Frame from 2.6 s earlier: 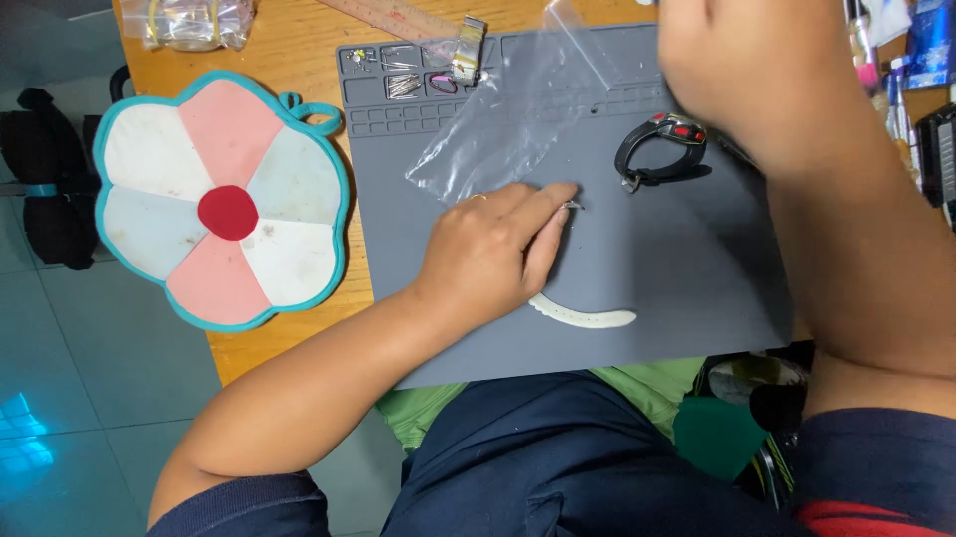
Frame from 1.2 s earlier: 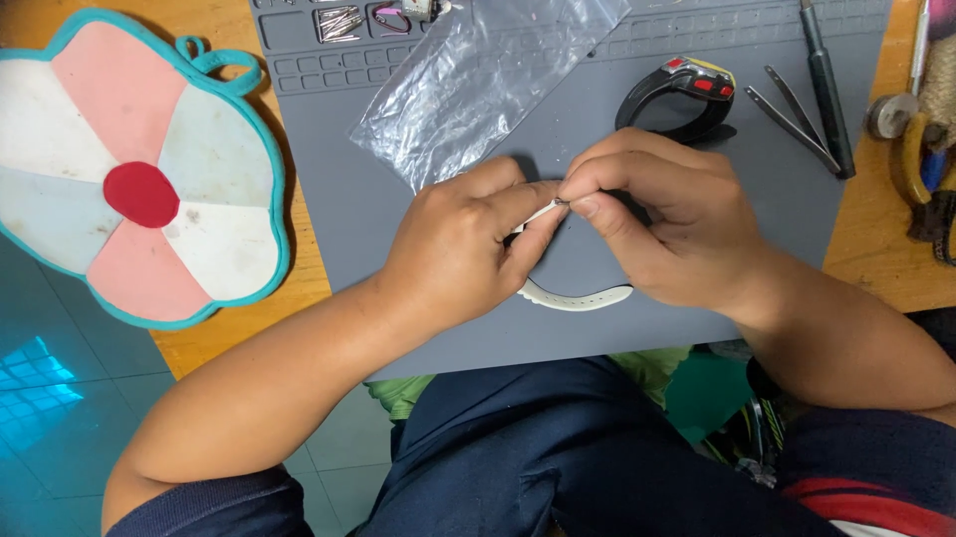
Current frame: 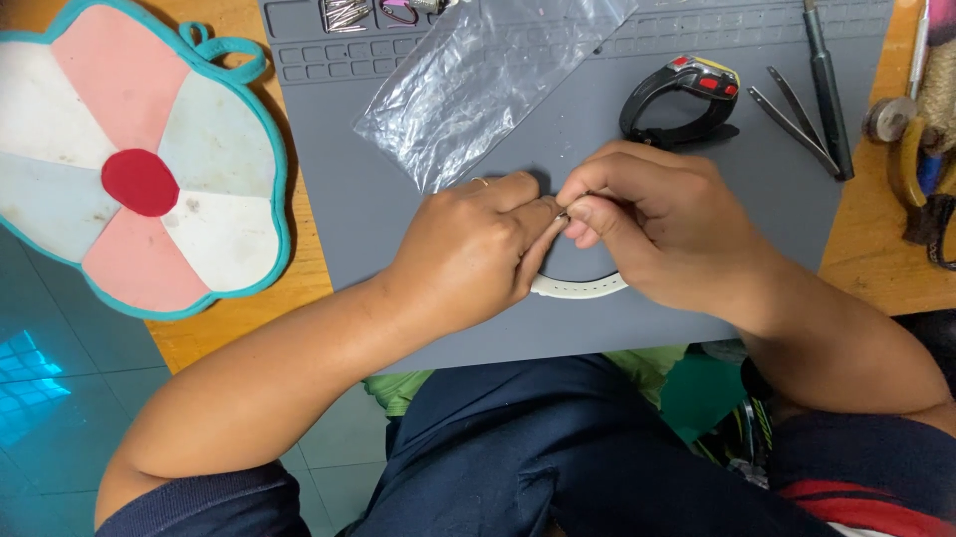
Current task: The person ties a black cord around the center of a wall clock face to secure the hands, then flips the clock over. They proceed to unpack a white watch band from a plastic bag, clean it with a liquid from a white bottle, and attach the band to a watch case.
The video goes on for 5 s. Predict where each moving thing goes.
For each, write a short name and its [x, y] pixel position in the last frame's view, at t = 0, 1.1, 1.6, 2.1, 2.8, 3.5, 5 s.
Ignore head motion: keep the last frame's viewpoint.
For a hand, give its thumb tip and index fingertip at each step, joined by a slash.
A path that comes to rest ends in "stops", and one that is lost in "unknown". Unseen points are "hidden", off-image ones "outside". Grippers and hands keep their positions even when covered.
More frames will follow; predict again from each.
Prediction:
white-strap wristwatch: [538, 283] [524, 278] [517, 271] [511, 273] [502, 281] [499, 282] [502, 255]
U-shaped metal buckle frame: [563, 216] [569, 190] outside stops
left hand: [553, 215]/[525, 243] [553, 195]/[571, 205] [558, 176]/[570, 165] [553, 178]/[564, 175] [558, 197]/[572, 186] [556, 203]/[569, 177] [543, 168]/[556, 155]
right hand: [590, 196]/[566, 214] [595, 180]/[586, 193] [693, 83]/[685, 84] [708, 89]/[660, 101] unknown

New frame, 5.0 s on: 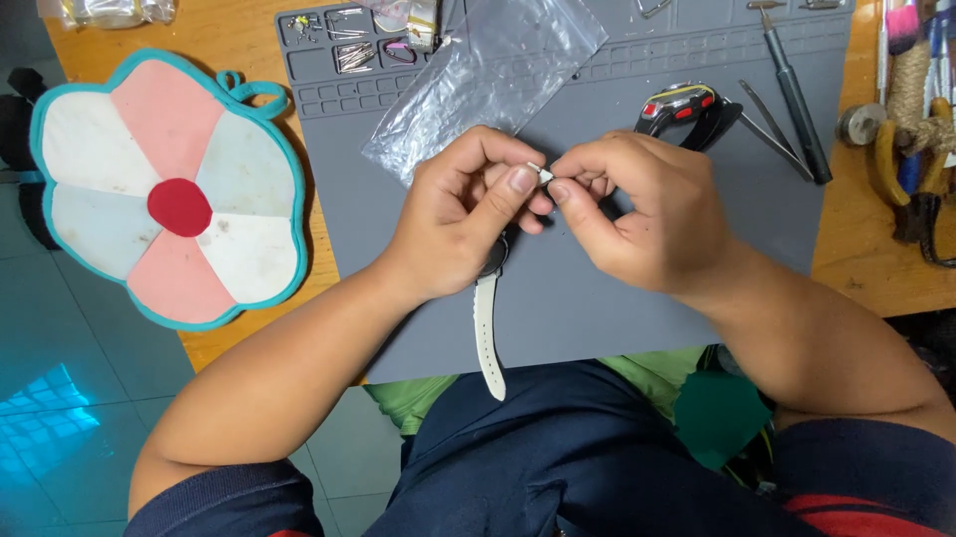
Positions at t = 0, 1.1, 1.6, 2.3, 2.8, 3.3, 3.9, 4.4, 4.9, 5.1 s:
white-strap wristwatch: [494, 257] [495, 256] [497, 256] [500, 259] [504, 255] [494, 280] [492, 282] [500, 253] [491, 264] [511, 226]
small metal spring bar: [547, 176] [550, 170] hidden hidden [655, 35] stops
left hand: [526, 177]/[538, 167] [518, 170]/[526, 159] [533, 179]/[533, 169] [545, 181]/[547, 173] [542, 194]/[556, 179] [554, 208]/[565, 176] [550, 199]/[545, 196] [531, 182]/[539, 169] [533, 197]/[533, 160] [552, 219]/[562, 162]
right hand: [563, 182]/[561, 181] [577, 165]/[574, 195] [740, 30]/[726, 49] [710, 7]/[709, 33] [577, 174]/[552, 159] [576, 183]/[560, 196] [689, 3]/[676, 19] [683, 49]/[672, 38] [560, 175]/[546, 180] [603, 142]/[595, 141]

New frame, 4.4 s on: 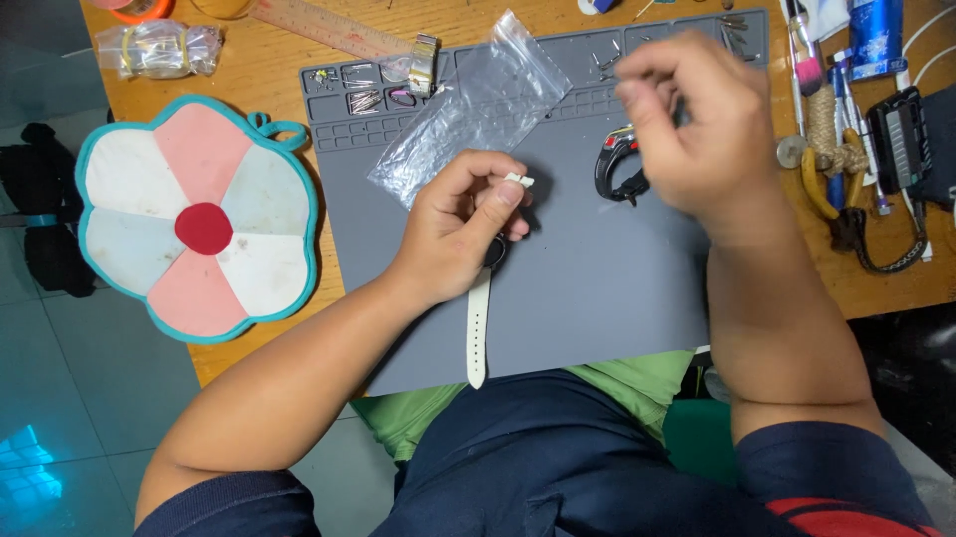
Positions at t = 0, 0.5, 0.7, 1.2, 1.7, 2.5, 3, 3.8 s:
white-strap wristwatch: [491, 252] [484, 262] [500, 228] [496, 216] [500, 260] [497, 278] [502, 263] [461, 179]
white strap keeper loop: hidden hidden [535, 170] [538, 167] [550, 219] [645, 79] [580, 51] [560, 67]
white strap keeper loop: hidden hidden [543, 164] [548, 160] [564, 213] [657, 79] [632, 75] [583, 67]
thin metal pin tool: hidden hidden hidden [598, 156] [635, 138] [697, 107] hidden hidden
left hand: [515, 191]/[522, 181] [518, 205]/[517, 175] [534, 221]/[540, 174] [527, 198]/[542, 196] [536, 233]/[538, 258] [540, 253]/[554, 277] [531, 248]/[564, 244] [456, 172]/[445, 139]
right hand: [630, 86]/[620, 77] [539, 184]/[528, 188] [573, 156]/[566, 155] [602, 149]/[576, 126] [546, 246]/[535, 203] [623, 95]/[634, 59] [579, 80]/[588, 34] [518, 249]/[522, 235]

